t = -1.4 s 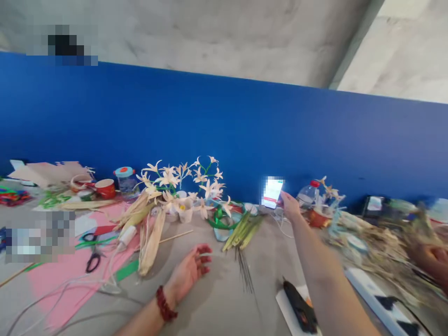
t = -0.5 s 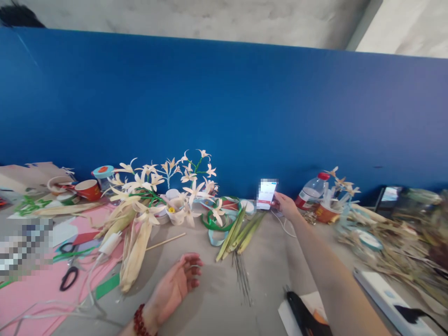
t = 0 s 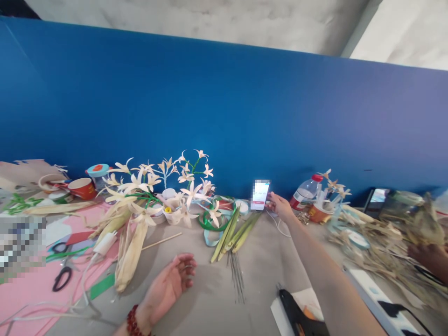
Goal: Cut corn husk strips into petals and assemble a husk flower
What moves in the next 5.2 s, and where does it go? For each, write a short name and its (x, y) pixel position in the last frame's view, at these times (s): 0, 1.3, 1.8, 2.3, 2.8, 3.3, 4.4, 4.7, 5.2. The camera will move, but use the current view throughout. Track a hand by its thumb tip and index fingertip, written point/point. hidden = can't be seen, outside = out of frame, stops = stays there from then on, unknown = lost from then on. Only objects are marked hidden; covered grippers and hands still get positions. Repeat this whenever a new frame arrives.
dried corn husk bundle: (130, 254) (130, 254) (130, 254) (130, 254) (130, 243) (177, 274) (201, 302) stops
white charger with cable: (77, 295) (77, 295) (77, 295) (77, 295) (77, 295) (77, 295) (57, 282) (99, 269) outside
left hand: (181, 258)/(190, 256) outside (172, 222)/(157, 206) (177, 221)/(162, 206) (131, 265)/(125, 235) outside/(161, 294) (51, 278)/(68, 262) (103, 259)/(104, 250) outside/(5, 300)
right hand: (270, 194)/(268, 195) (190, 274)/(188, 270) (189, 272)/(186, 269) (193, 265)/(190, 264) (192, 267)/(188, 266) (165, 315)/(168, 290) (195, 317)/(201, 290) stops

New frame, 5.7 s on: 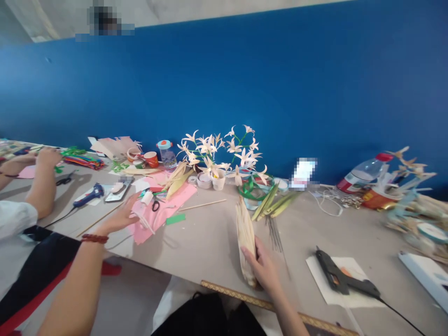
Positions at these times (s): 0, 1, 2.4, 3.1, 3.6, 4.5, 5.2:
dried corn husk bundle: (246, 241) (245, 241) (264, 237) (261, 241) (245, 239) (228, 238) (203, 227)
black-handled scissors: (155, 200) (157, 196) (235, 224) (242, 230) stops
white charger with cable: (137, 213) (130, 228) stops
left hand: (140, 208)/(143, 191) (157, 202)/(154, 203) (236, 244)/(235, 243) (201, 219)/(202, 204) (230, 245)/(236, 238) (231, 261)/(230, 242) (213, 245)/(218, 236)
right hand: (245, 246)/(246, 235) (244, 246)/(246, 235) (265, 244)/(263, 235) (263, 247)/(260, 237) (251, 245)/(241, 235) (240, 262)/(232, 249) (240, 241)/(234, 242)

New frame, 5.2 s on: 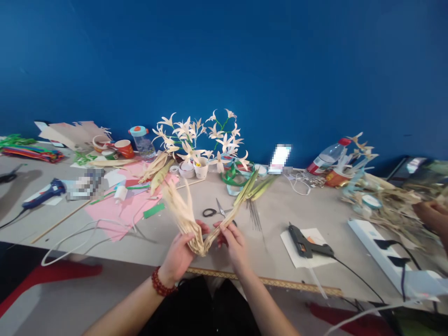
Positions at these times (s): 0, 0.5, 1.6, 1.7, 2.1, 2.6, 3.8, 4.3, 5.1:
dried corn husk bundle: (186, 217) (183, 217) (140, 162) (154, 169) (154, 174) stops
pale corn husk strip: (230, 217) (231, 221) (243, 244) (243, 245) (229, 224) (219, 205) (214, 203) (217, 205) (219, 205)
left hand: (196, 233)/(201, 224) (196, 232)/(199, 229) (153, 169)/(144, 170) (156, 177)/(143, 174) (220, 229)/(218, 226) (220, 208)/(215, 213) (217, 206)/(212, 211) (217, 208)/(214, 212) (219, 211)/(216, 215)
right hand: (222, 226)/(217, 227) (223, 230)/(218, 232) (245, 238)/(240, 239) (243, 237)/(237, 237) (231, 222)/(222, 217) (223, 202)/(224, 209) (223, 207)/(224, 209) (223, 208)/(224, 212) (222, 208)/(226, 213)

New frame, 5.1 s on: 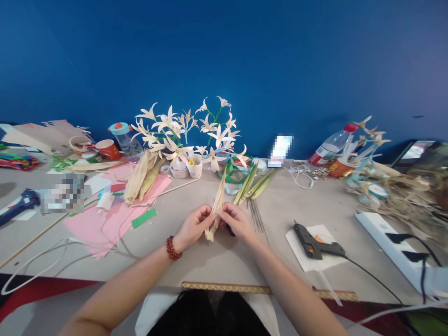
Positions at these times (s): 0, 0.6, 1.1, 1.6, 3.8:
pale corn husk strip: (216, 208) (294, 195) (228, 203) (215, 205) (247, 199)
torn corn husk piece: hidden (175, 203) (126, 215) stops
left hand: (216, 215)/(213, 220) (171, 212)/(168, 217) (193, 214)/(195, 210) (216, 214)/(215, 218) unknown
right hand: (220, 212)/(224, 217) (293, 190)/(290, 199) (228, 205)/(231, 212) (220, 216)/(211, 212) (246, 196)/(248, 200)

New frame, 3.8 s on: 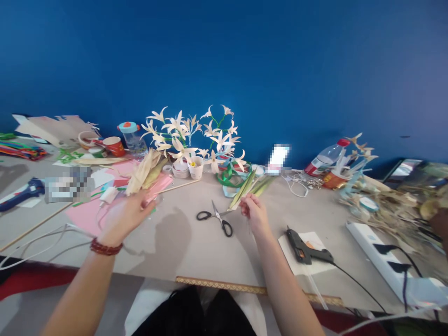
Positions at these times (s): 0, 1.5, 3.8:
pale corn husk strip: (243, 201) (221, 213) (238, 215)
right hand: (242, 198)/(244, 202) (219, 217)/(221, 215) (226, 208)/(219, 217)

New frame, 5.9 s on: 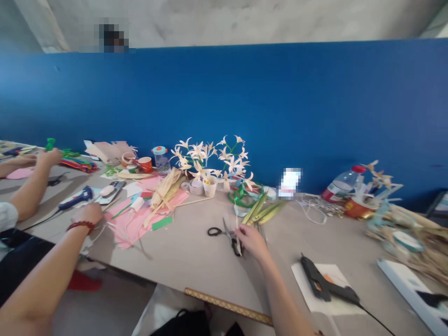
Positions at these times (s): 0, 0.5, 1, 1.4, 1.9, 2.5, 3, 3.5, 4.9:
pale corn husk strip: (238, 235) (235, 230) (233, 222) (234, 218) (234, 225) (229, 224) (233, 225) (235, 226) (242, 253)
long thin wooden stick: hidden (213, 245) (221, 247) (240, 248) (244, 253) (242, 249) (236, 240) (234, 239) (234, 272)
right hand: (236, 230)/(240, 239) (234, 223)/(230, 231) (242, 218)/(237, 226) (245, 216)/(240, 223) (232, 222)/(236, 229) (234, 231)/(227, 236) (230, 233)/(229, 242) (227, 229)/(224, 244) (224, 263)/(227, 288)

